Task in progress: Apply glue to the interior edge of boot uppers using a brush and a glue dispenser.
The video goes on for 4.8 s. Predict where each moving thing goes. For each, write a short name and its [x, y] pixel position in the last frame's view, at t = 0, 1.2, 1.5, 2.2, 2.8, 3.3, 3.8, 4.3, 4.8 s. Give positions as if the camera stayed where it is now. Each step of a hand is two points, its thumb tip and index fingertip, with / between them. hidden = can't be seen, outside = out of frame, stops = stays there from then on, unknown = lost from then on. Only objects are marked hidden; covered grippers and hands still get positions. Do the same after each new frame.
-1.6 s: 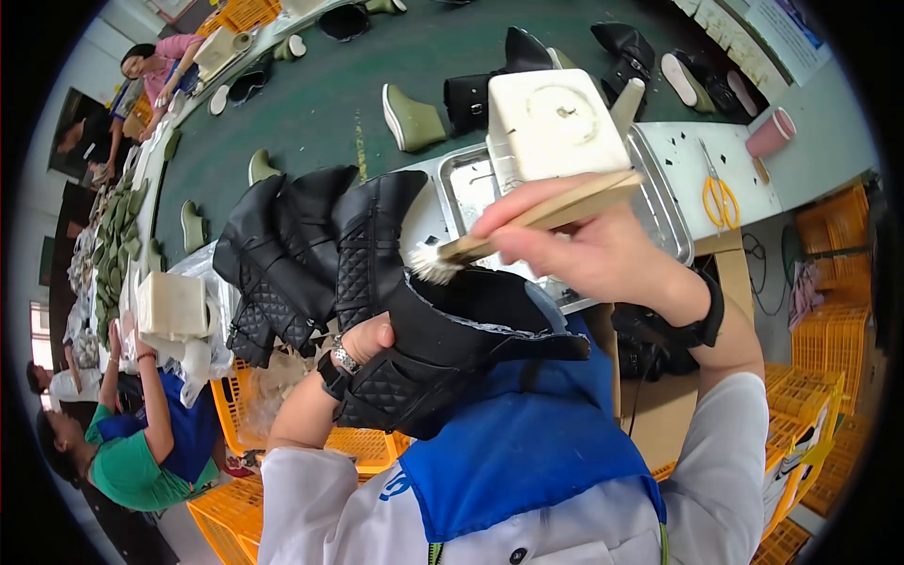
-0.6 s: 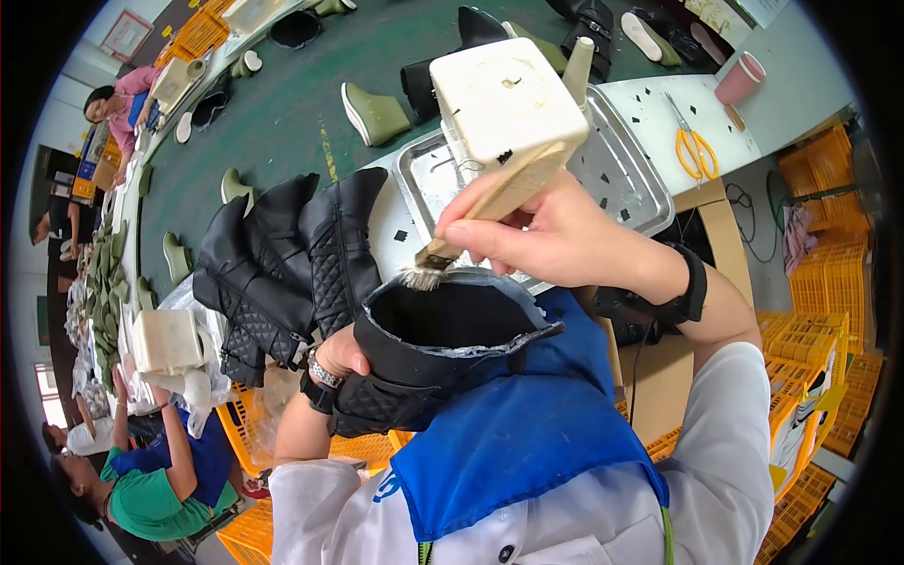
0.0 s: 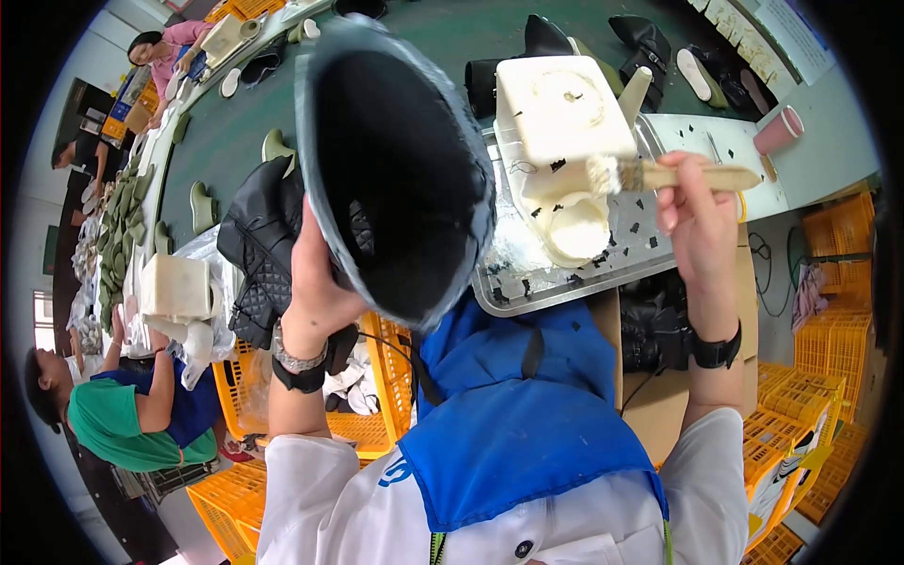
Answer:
wooden glue brush: [671, 177] [674, 193] [672, 246] [683, 254] [691, 265] [526, 174] [462, 198] [499, 236] [503, 227]
black buckled boot upper: [388, 191] outside [349, 21] [347, 77] [307, 90] stops
black buckled boot upper: [377, 224] [377, 224] [377, 224] [377, 224] [364, 228] [420, 273] [452, 311] [406, 240] [405, 236]
left hand: [393, 273]/[331, 184] [369, 111]/[326, 30] [361, 67]/[332, 23] [359, 91]/[353, 61] [360, 236]/[334, 230] [407, 330]/[382, 337] [464, 360]/[439, 281] [451, 277]/[385, 238] [454, 278]/[367, 235]
right hand: [688, 162]/[661, 161] [663, 190]/[654, 175] [667, 245]/[660, 235] [684, 253]/[680, 240] [693, 267]/[685, 247] [480, 206]/[513, 179] [439, 234]/[460, 203] [447, 290]/[482, 256] [453, 262]/[484, 250]

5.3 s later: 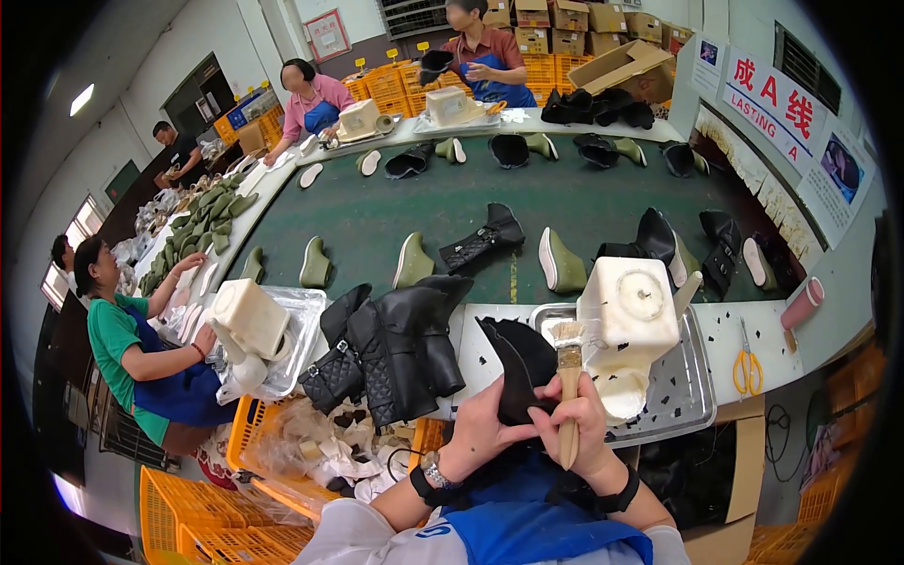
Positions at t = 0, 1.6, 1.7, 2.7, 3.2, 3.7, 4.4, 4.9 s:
wooden glue brush: [569, 395] [593, 391] [599, 384] [598, 374] [654, 364] [718, 384] [720, 411] [710, 385]
black buckled boot upper: [520, 374] [516, 377] [516, 377] [519, 381] [508, 370] [444, 375] [454, 419] [475, 373]
left hand: [548, 428]/[517, 384] [489, 364]/[492, 372] [486, 361]/[488, 374] [491, 374]/[497, 379] [476, 344]/[486, 367] [439, 352]/[455, 340] [435, 389]/[455, 391] [472, 365]/[478, 359]
right hand: [530, 412]/[553, 409] [543, 409]/[574, 399] [553, 405]/[583, 396] [559, 395]/[584, 386] [624, 376]/[639, 368] [720, 382]/[716, 367] [732, 410]/[723, 394] [721, 382]/[712, 370]

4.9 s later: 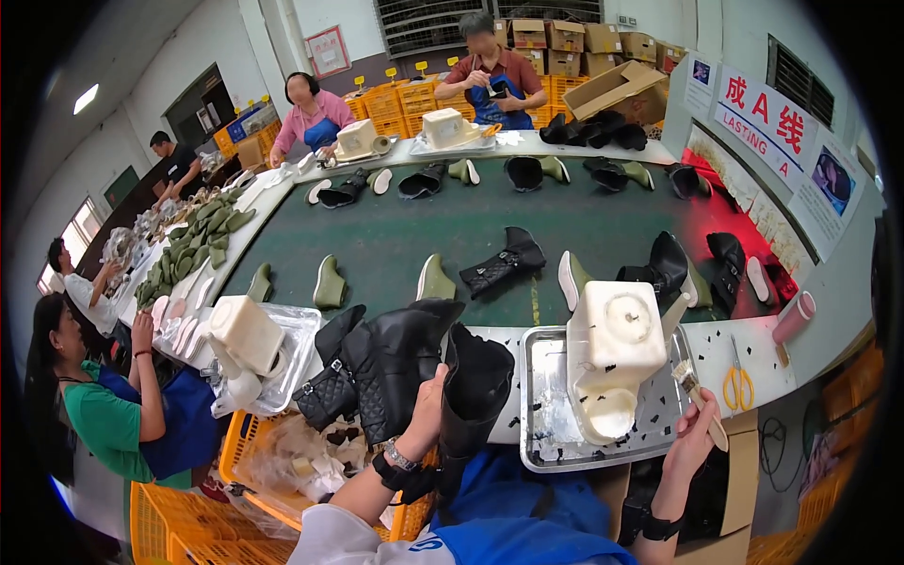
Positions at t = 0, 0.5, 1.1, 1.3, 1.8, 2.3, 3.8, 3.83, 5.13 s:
wooden glue brush: [701, 405] [694, 398] [635, 419] [652, 413] [634, 398] [642, 404] [629, 374] [629, 376] [616, 389]
black buckled boot upper: [469, 395] [474, 420] [520, 451] [521, 446] [540, 453] [515, 444] [541, 433] [540, 433] [526, 400]
left hand: [466, 389]/[472, 382] [506, 443]/[500, 435] [548, 439]/[538, 450] [561, 421]/[551, 436] [567, 410]/[560, 431] [525, 411]/[522, 435] [526, 408]/[525, 417] [525, 407]/[524, 415] [508, 382]/[508, 382]
right hand: [711, 403]/[702, 391] [701, 397]/[693, 389] [626, 418]/[632, 423] [643, 413]/[645, 416] [618, 401]/[616, 400] [623, 401]/[622, 402] [610, 372]/[609, 375] [614, 369]/[612, 375] [599, 385]/[599, 385]

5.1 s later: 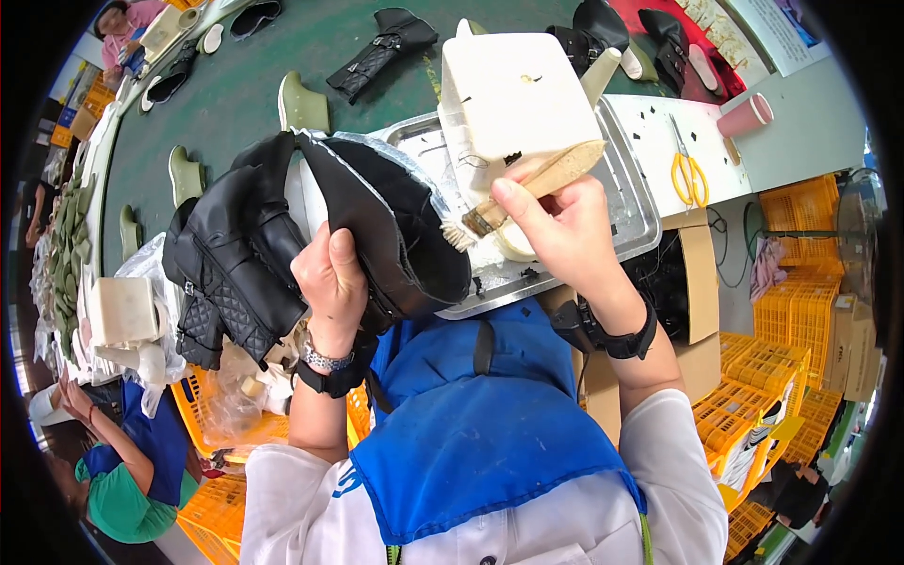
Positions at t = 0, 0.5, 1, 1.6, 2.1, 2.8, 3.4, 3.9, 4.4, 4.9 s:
wooden glue brush: [525, 192] [521, 188] [518, 205] [521, 214] [595, 184] [600, 189] [479, 227] [478, 256] [508, 235] [457, 220]
black buckled boot upper: [388, 240] [382, 235] [359, 221] [381, 240] [328, 247] [407, 330] [425, 343] stops
left hand: [345, 226]/[357, 220] [339, 225]/[350, 214] [337, 234]/[327, 214] [342, 249]/[351, 224] [308, 258]/[306, 236] [413, 301]/[426, 275] [479, 328]/[504, 304] [483, 338]/[506, 307] [483, 340]/[502, 312] [444, 327]/[491, 317]
right hand: [495, 190]/[495, 188] [486, 194]/[488, 191] [500, 193]/[490, 202] [483, 222]/[486, 219] [580, 175]/[567, 178] [582, 184]/[578, 194] [445, 247]/[447, 242] [445, 282]/[447, 270] [490, 259]/[492, 247] [429, 237]/[426, 236]

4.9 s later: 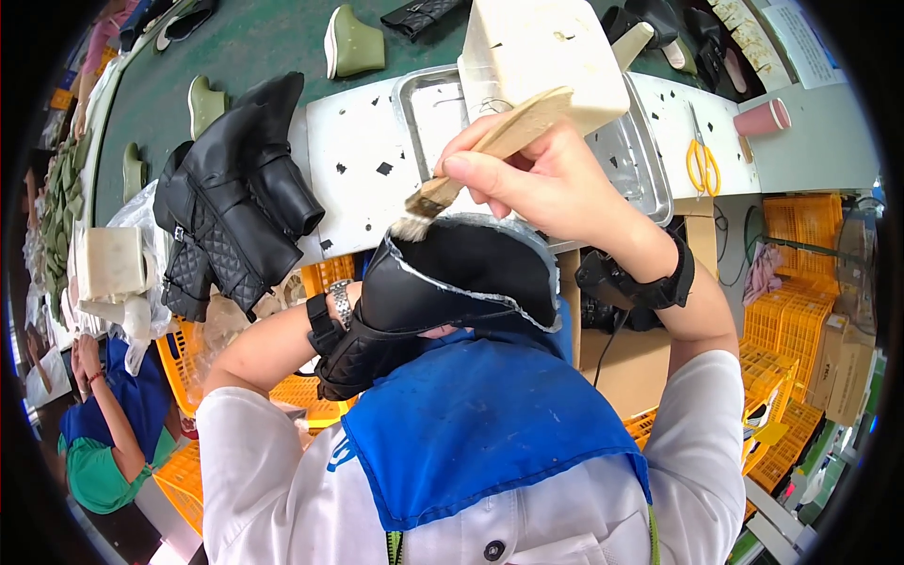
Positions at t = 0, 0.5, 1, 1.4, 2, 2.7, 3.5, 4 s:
wooden glue brush: [483, 158] [608, 114] [570, 119] [517, 167] [494, 200] [611, 210] [576, 174] [560, 157]
black buckled boot upper: [438, 294] [405, 235] [235, 212] [317, 254] [207, 99] [273, 33] [246, 50] [246, 50]
left hand: [456, 276]/[508, 269] [374, 207]/[402, 188] [260, 237]/[236, 202] [288, 227]/[254, 187] [155, 111]/[181, 88] [264, 6]/[265, 16] outside/[591, 547] outside
right hand: [452, 171]/[446, 174] [639, 97]/[614, 103] [577, 103]/[552, 112] [478, 173]/[475, 165] [488, 215]/[483, 187] [615, 234]/[604, 214] [565, 182]/[570, 184] [603, 215]/[601, 204]

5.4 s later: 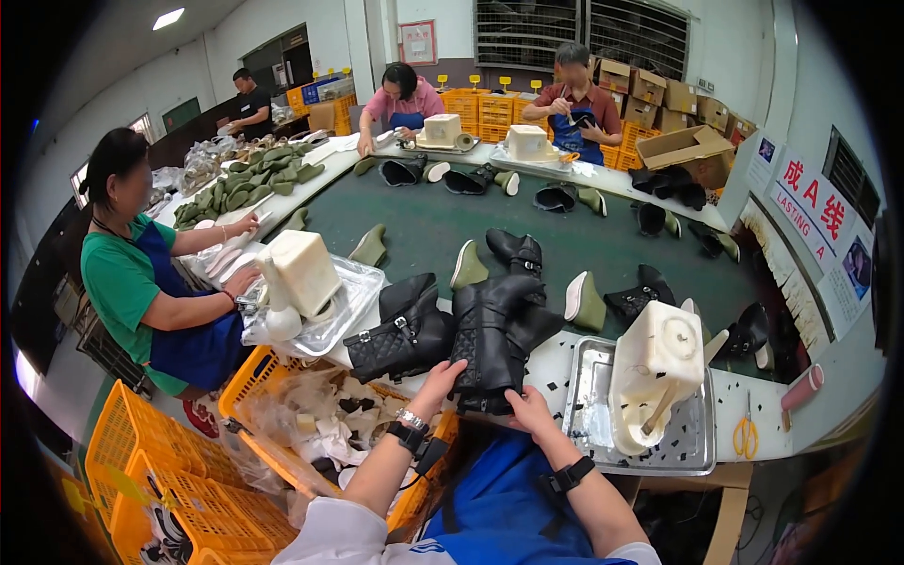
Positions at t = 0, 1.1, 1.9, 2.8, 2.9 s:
black quilted boot upper: [487, 333] [475, 303] [406, 289] [473, 331] [469, 333]
black quilted boot upper: [525, 346] [530, 336] [550, 337] [498, 365] [498, 365]
left hand: [466, 361]/[470, 365] [459, 342]/[468, 328] [400, 349]/[386, 326] [450, 385]/[456, 362] [449, 388]/[454, 366]
right hand: [507, 391]/[512, 390] [538, 374]/[545, 350] [566, 364]/[585, 340] [466, 439]/[465, 411] [469, 449]/[467, 422]

